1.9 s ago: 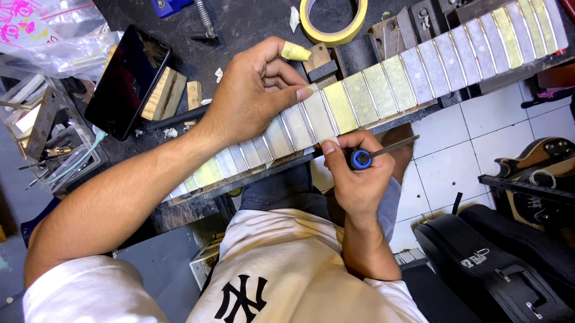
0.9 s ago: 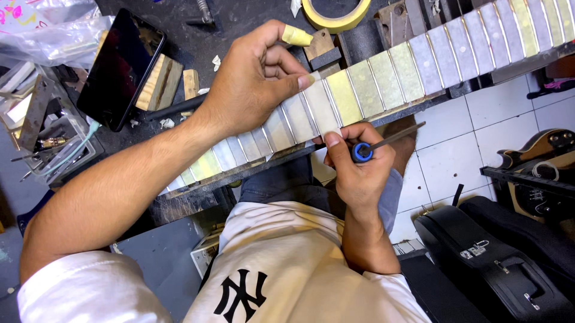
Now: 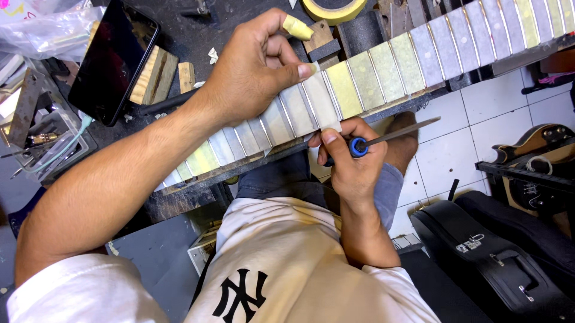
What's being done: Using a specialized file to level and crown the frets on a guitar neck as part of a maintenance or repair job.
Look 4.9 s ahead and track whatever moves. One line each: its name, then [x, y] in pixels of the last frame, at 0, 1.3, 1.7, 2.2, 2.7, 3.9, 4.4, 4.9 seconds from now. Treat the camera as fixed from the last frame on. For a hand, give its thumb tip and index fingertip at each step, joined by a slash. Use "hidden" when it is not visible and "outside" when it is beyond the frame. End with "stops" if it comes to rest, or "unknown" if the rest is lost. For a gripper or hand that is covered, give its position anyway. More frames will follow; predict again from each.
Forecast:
fret file with blue and black handle: [370, 143] [371, 156] [377, 158] [376, 155] [380, 160] [443, 189] hidden hidden
guitar neck with taped fretboard: [345, 90] [345, 90] [345, 90] [345, 90] [331, 102] [338, 101] [344, 99] [335, 105]
left hand: [312, 69]/[305, 44] [317, 70]/[315, 50] [329, 107]/[317, 38] [320, 73]/[309, 31] [339, 107]/[323, 53] [327, 121]/[314, 56] [334, 114]/[325, 51] [329, 120]/[314, 62]
right hand: [326, 129]/[328, 142] [334, 145]/[332, 157] [340, 146]/[337, 160] [338, 147]/[337, 159] [342, 150]/[341, 161] [409, 168]/[404, 180] unknown

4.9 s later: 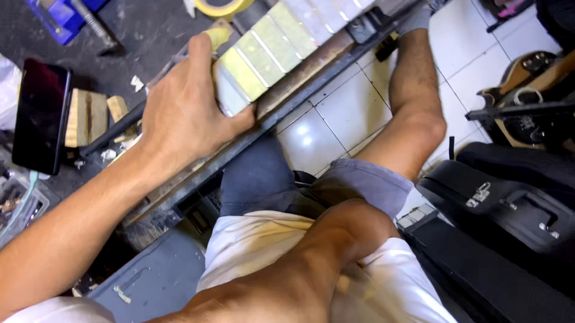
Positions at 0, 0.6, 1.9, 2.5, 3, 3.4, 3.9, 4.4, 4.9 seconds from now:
fret file with blue and black handle: hidden [360, 138] [280, 167] [252, 134] [254, 135] [255, 122] [242, 116] [239, 111] [243, 117]
guitar neck with taped fretboard: [229, 90] [228, 99] [238, 102] [239, 99] [236, 99] [234, 93] stops
left hand: [250, 108]/[210, 58] [216, 137]/[183, 94] [217, 136]/[218, 144] [221, 140]/[214, 140] [224, 138]/[209, 142] [214, 145]/[218, 127] [211, 141]/[228, 125] [204, 140]/[223, 127] [207, 140]/[223, 124]
right hand: outside/[124, 308] [354, 172]/[369, 119] [296, 196]/[286, 169] [270, 173]/[261, 144] [274, 174]/[259, 143] [276, 158]/[276, 120] [268, 160]/[257, 126] [266, 158]/[255, 115] [270, 159]/[262, 119]

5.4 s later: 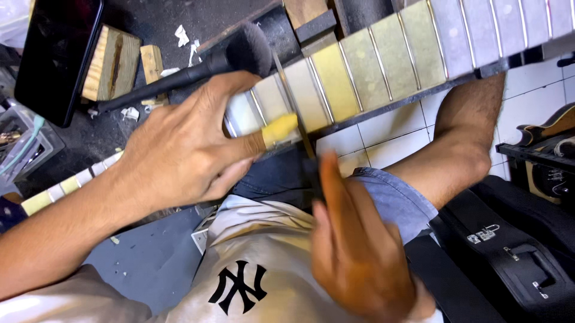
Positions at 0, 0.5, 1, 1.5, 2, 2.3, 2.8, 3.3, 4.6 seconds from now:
fret file with blue and black handle: [310, 154] [313, 160] [317, 163] [351, 183] [339, 154] [333, 132] [328, 114] [327, 116] [339, 146]
left hand: [252, 146]/[265, 115] [251, 148]/[271, 119] [259, 150]/[263, 111] [273, 138]/[289, 130] [270, 133]/[299, 119] [269, 133]/[290, 125] [270, 134]/[287, 125] [270, 136]/[283, 123] [270, 142]/[281, 121]
right hand: [319, 209]/[330, 162] [316, 218]/[324, 170] [329, 217]/[336, 164] [365, 232]/[374, 192] [348, 207]/[355, 163] [349, 195]/[348, 152] [341, 182]/[340, 133] [340, 182]/[343, 129] [345, 201]/[361, 156]

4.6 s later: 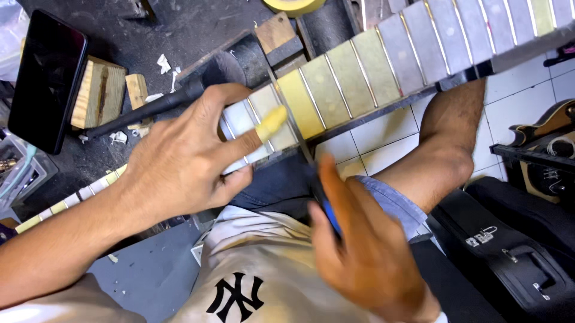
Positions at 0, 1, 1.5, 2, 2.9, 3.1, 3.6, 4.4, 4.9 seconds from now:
fret file with blue and black handle: [309, 161] [304, 147] [302, 146] [306, 161] [374, 225] [345, 199] [300, 144] [304, 154] [300, 148]
left hand: [248, 160]/[257, 139] [249, 167]/[256, 119] [258, 163]/[261, 152] [256, 162]/[263, 151] [257, 164]/[264, 152] [257, 162]/[263, 153] [254, 153]/[261, 146] [254, 158]/[272, 141] [252, 156]/[270, 144]
right hand: [318, 213]/[329, 170] [315, 202]/[324, 157] [311, 199]/[322, 154] [315, 210]/[325, 168] [373, 268]/[387, 222] [351, 243]/[363, 204] [316, 198]/[318, 158] [316, 206]/[317, 171] [312, 199]/[313, 158]

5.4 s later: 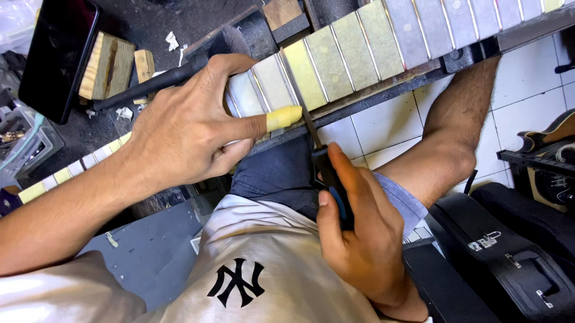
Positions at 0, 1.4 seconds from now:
fret file with blue and black handle: [318, 145] [300, 113]
left hand: [249, 133]/[262, 128] [249, 131]/[259, 117]
right hand: [330, 193]/[336, 150] [310, 158]/[307, 112]

